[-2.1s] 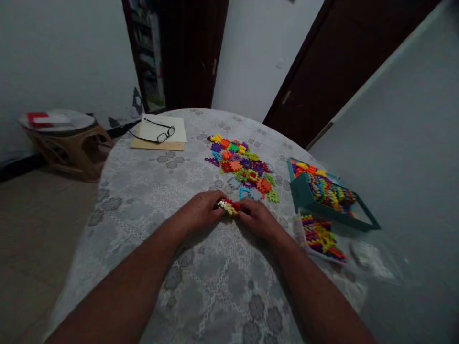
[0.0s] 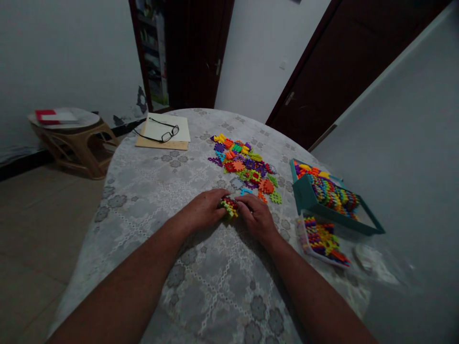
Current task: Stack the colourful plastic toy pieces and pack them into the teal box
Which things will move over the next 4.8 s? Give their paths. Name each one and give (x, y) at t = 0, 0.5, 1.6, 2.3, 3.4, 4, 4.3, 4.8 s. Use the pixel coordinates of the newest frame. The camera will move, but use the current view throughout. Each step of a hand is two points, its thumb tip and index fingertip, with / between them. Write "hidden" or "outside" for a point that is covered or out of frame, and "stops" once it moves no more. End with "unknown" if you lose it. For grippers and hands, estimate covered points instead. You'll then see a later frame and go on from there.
light blue toy piece: (246, 192) (247, 194) (236, 198) (232, 196) (236, 198) hidden hidden hidden
left hand: (224, 211)/(233, 198) (223, 211)/(229, 208) (224, 211)/(229, 209) (222, 209)/(231, 199) (228, 208)/(234, 205) (228, 208)/(233, 206) (231, 209)/(236, 206) (229, 207)/(237, 205)
right hand: (238, 204)/(233, 202) (249, 200)/(246, 192) (242, 201)/(242, 204) (238, 203)/(232, 205) (235, 213)/(232, 197) (237, 215)/(232, 200) (236, 214)/(232, 198) (234, 210)/(232, 202)

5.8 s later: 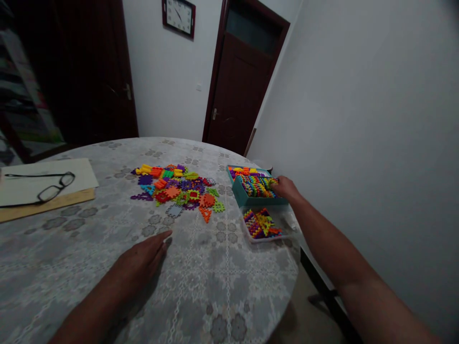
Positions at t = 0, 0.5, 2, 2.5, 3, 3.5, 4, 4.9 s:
stack of orange and green toy pieces: hidden hidden hidden hidden hidden hidden (187, 230) (175, 240)
orange triangular toy piece: (206, 215) (206, 215) (206, 215) (198, 219) (189, 224) (187, 252) stops
left hand: (167, 244)/(172, 234) (165, 246)/(170, 236) (167, 251)/(176, 241) (167, 252)/(176, 240) (165, 250)/(172, 236) (165, 253)/(174, 239) (169, 244)/(173, 227) (167, 245)/(169, 239)
right hand: (271, 184)/(272, 183) (263, 191)/(263, 186) (249, 189)/(243, 186) (203, 206)/(207, 193) (190, 230)/(189, 215) (189, 229)/(184, 223) (192, 224)/(192, 220) (184, 233)/(186, 235)

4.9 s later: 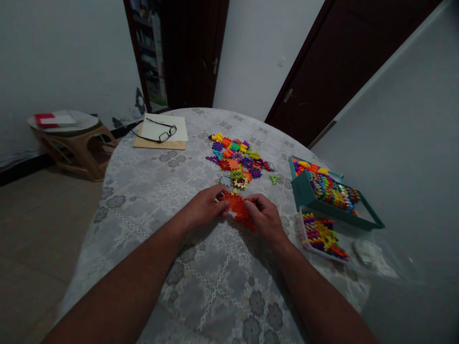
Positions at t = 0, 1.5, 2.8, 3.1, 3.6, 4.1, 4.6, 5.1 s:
stack of orange and green toy pieces: (235, 204) (232, 199) (231, 213) (228, 215) (231, 215) (229, 212) (211, 185) (206, 175)
lime green triangular toy piece: (234, 195) (234, 195) (234, 195) (234, 195) (234, 195) (234, 195) (232, 194) (254, 202)
purple triangular toy piece: hidden hidden hidden hidden hidden hidden (223, 205) (237, 211)
left hand: (230, 204)/(231, 200) (228, 200)/(232, 198) (226, 217)/(232, 209) (227, 216)/(228, 215) (223, 215)/(229, 210) (225, 216)/(227, 214) (205, 187)/(206, 186) (207, 179)/(201, 181)
right hand: (245, 201)/(244, 204) (265, 199)/(262, 195) (240, 215)/(235, 214) (241, 203)/(242, 195) (245, 203)/(242, 201) (239, 212)/(231, 209) (232, 204)/(229, 195) (232, 211)/(233, 206)

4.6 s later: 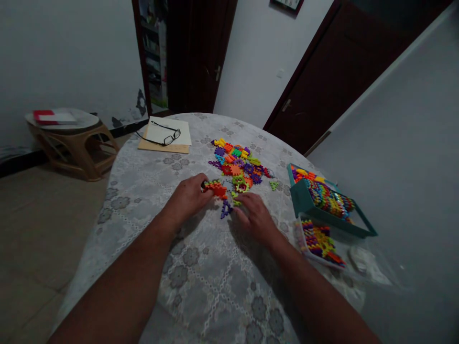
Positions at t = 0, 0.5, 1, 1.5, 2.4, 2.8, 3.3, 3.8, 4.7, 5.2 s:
stack of orange and green toy pieces: (215, 189) (211, 179) (211, 179) (222, 193) (230, 210) (229, 211) (228, 206) stops
orange triangular toy piece: (249, 224) (249, 224) (215, 197) (236, 204) hidden hidden hidden hidden hidden hidden
lime green triangular toy piece: (236, 199) (257, 206) (276, 213) stops
purple triangular toy piece: (226, 209) (239, 215) hidden hidden hidden hidden hidden hidden hidden hidden
lime green square toy piece: hidden hidden hidden (243, 187) (243, 193) (242, 194) (230, 199) (230, 201) (231, 202) hidden
red square toy piece: hidden hidden hidden hidden hidden hidden (239, 191) (238, 191) (242, 193) (232, 200)
left hand: (210, 191)/(210, 190) (213, 183)/(206, 185) (210, 183)/(205, 183) (217, 197)/(217, 196) (226, 215)/(228, 211) (224, 214)/(228, 207) (221, 210)/(229, 200) (220, 211)/(224, 209) (221, 211)/(224, 210) (224, 211)/(228, 203)
right hand: (235, 208)/(232, 200) (234, 215)/(235, 210) (216, 217)/(213, 201) (239, 211)/(242, 211) (246, 200)/(245, 198) (248, 199)/(246, 194) (238, 205)/(236, 205) (242, 196)/(240, 191) (246, 196)/(245, 201) (237, 204)/(235, 209)

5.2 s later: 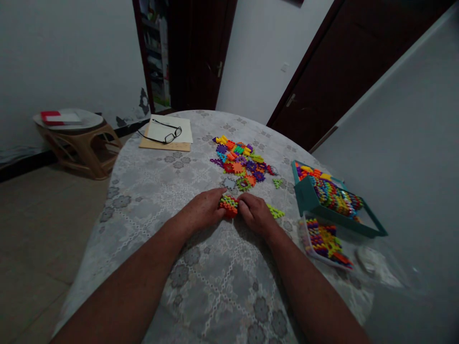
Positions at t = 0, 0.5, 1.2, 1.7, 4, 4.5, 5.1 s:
stack of orange and green toy pieces: (229, 204) (233, 201) (250, 209) (292, 211) hidden (366, 209) hidden
left hand: (225, 210)/(230, 201) (224, 209)/(233, 199) (233, 214)/(235, 206) (238, 214)/(237, 201) (230, 212)/(234, 204) (225, 205)/(227, 199) (222, 202)/(224, 197)
right hand: (239, 202)/(237, 208) (228, 210)/(225, 199) (229, 215)/(233, 209) (272, 209)/(272, 204) unknown

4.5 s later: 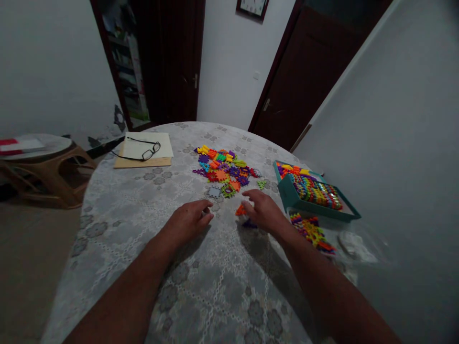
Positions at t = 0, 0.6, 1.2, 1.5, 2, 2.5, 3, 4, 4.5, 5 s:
stack of green, orange and purple toy pieces: hidden (234, 191) (215, 210) (213, 208) (212, 214) (214, 211) stops
grey square toy piece: (214, 191) (214, 191) (214, 191) (214, 191) (214, 191) (214, 191) (214, 191) (215, 193) (210, 201) hidden
left hand: (210, 215)/(213, 208) (207, 212)/(210, 207) (209, 218)/(213, 210) (210, 216)/(214, 207) (209, 206)/(214, 207) (204, 211)/(209, 213) (211, 218)/(212, 214) (202, 216)/(206, 213) stops
right hand: (244, 201)/(241, 194) (235, 195)/(233, 187) (220, 215)/(220, 216) (215, 216)/(211, 217) (215, 218)/(208, 217) (219, 214)/(213, 206) (217, 213)/(213, 207) (216, 198)/(213, 188) (218, 204)/(212, 200) (216, 208)/(212, 206)

